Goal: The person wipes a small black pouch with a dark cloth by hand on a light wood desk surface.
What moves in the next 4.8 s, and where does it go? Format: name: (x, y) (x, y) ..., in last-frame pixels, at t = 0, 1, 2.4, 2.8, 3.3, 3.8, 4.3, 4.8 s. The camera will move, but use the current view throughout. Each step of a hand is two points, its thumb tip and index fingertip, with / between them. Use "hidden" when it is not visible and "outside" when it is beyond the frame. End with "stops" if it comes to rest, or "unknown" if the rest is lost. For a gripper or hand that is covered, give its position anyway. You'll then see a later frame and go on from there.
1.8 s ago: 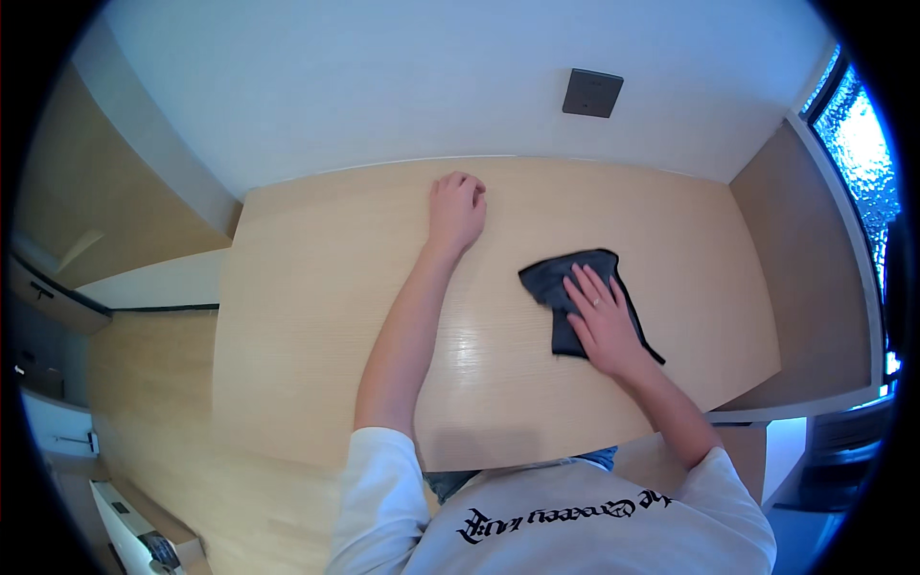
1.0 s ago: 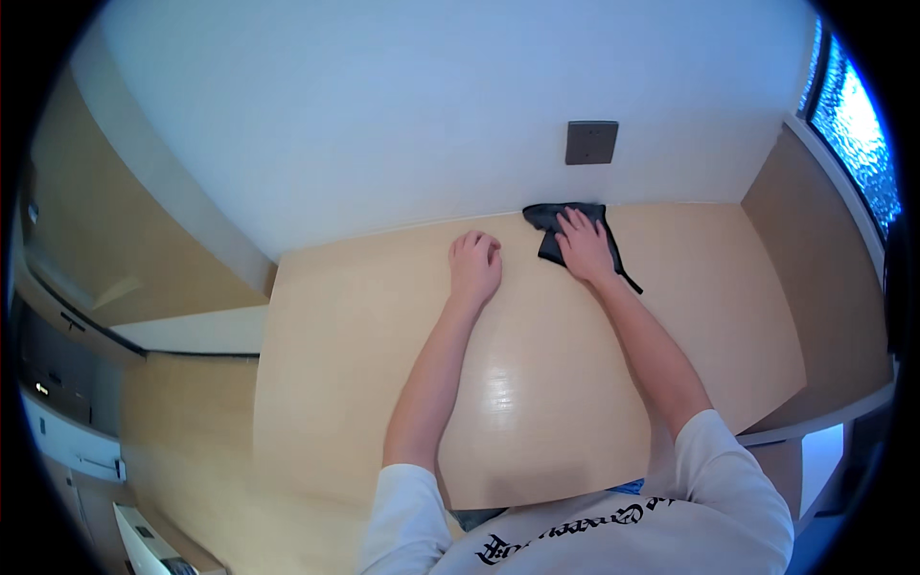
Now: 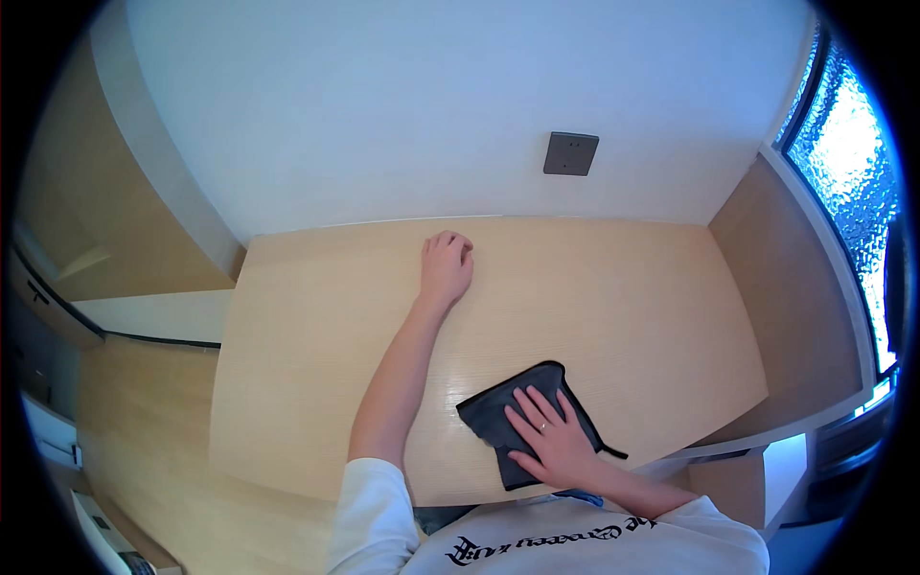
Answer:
dark gray folded cloth: (529, 423) (505, 259) (509, 293) (497, 323) (480, 258) (486, 296) (487, 452) (484, 381)
left hand: (465, 254)/(467, 248) (498, 275)/(500, 251) (506, 341)/(499, 336) (524, 325)/(501, 296) (504, 250)/(497, 225) (507, 301)/(494, 268) (512, 458)/(508, 412) (510, 381)/(504, 336)
right hand: (512, 456)/(510, 408) (512, 248)/(510, 234) (580, 223)/(574, 226) (578, 222)/(571, 225) (573, 221)/(564, 224) stops

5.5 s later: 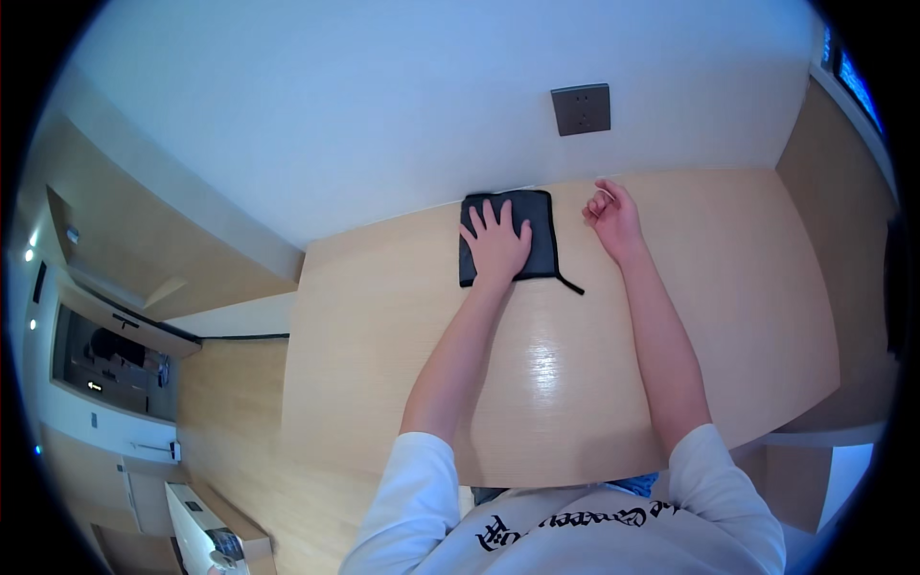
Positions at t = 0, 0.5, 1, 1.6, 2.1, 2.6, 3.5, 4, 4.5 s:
dark gray folded cloth: (507, 237) (512, 381) (510, 393) (521, 300) stops
left hand: (525, 225)/(503, 203) (538, 383)/(529, 338) (537, 395)/(533, 347) (546, 292)/(531, 256) (551, 292)/(537, 252) unknown
right hand: (606, 180)/(597, 184) (605, 182)/(596, 186) (602, 186)/(594, 189) (701, 390)/(719, 303) unknown

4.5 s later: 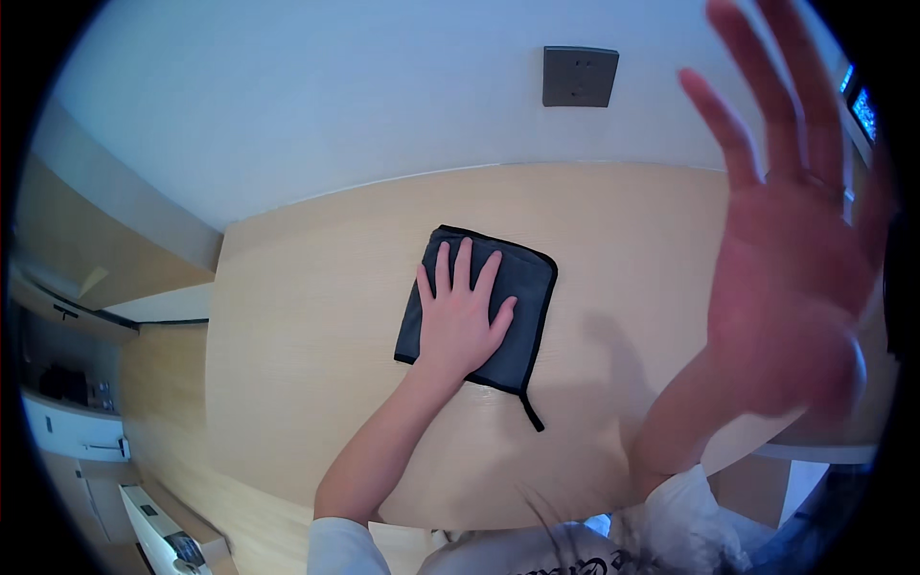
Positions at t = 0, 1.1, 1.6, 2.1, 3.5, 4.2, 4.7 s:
dark gray folded cloth: (477, 308) (467, 226) (476, 293) (477, 417) (480, 442) (487, 274) (496, 225)
left hand: (507, 301)/(493, 254) (496, 212)/(476, 179) (511, 289)/(491, 242) (524, 444)/(507, 384) (518, 451)/(508, 400) (521, 271)/(513, 226) (529, 221)/(510, 181)
right hand: (785, 199)/(803, 29) (570, 174)/(577, 200) (585, 165)/(589, 187) (581, 172)/(583, 195) (578, 172)/(583, 195) (597, 173)/(602, 198) (594, 162)/(598, 189)

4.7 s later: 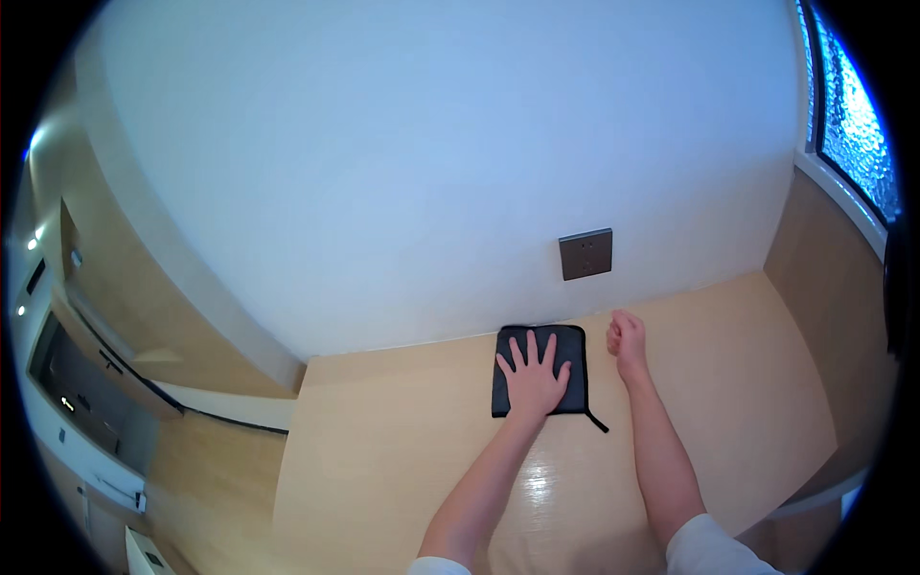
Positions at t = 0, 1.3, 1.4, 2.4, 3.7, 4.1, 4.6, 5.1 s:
dark gray folded cloth: (540, 371) (543, 372) (542, 366) (540, 526) (552, 358) (552, 412) (550, 532) (550, 475)
left hand: (567, 365)/(550, 334) (572, 369)/(552, 338) (571, 361)/(550, 332) (573, 534)/(568, 492) (576, 349)/(553, 322) (580, 409)/(565, 373) (583, 544)/(579, 499) (582, 482)/(583, 437)

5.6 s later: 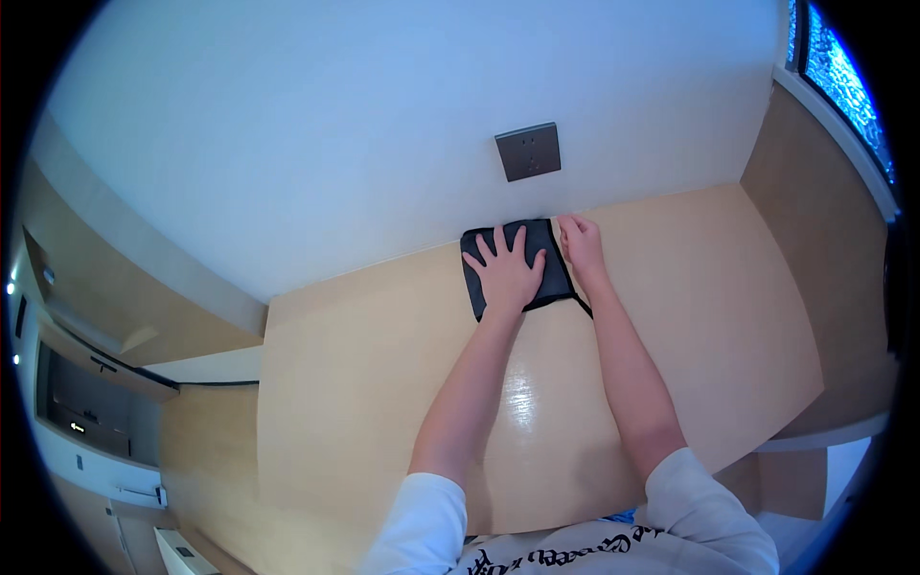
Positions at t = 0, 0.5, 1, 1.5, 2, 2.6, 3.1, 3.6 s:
dark gray folded cloth: (515, 267) (524, 326) (521, 387) (513, 324) (518, 339) (583, 428) (570, 260) (565, 264)
left hand: (542, 255)/(519, 227) (554, 331)/(542, 288) (552, 396)/(549, 347) (460, 280)/(457, 270) (456, 283)/(457, 277) (463, 296)/(460, 287) (469, 299)/(457, 278) (468, 294)/(457, 274)
right hand: (559, 216)/(561, 238) (562, 210)/(566, 230) (558, 215)/(563, 235) (501, 266)/(506, 261) (488, 355)/(480, 312) (552, 436)/(559, 380) (542, 234)/(580, 207) (536, 258)/(555, 225)

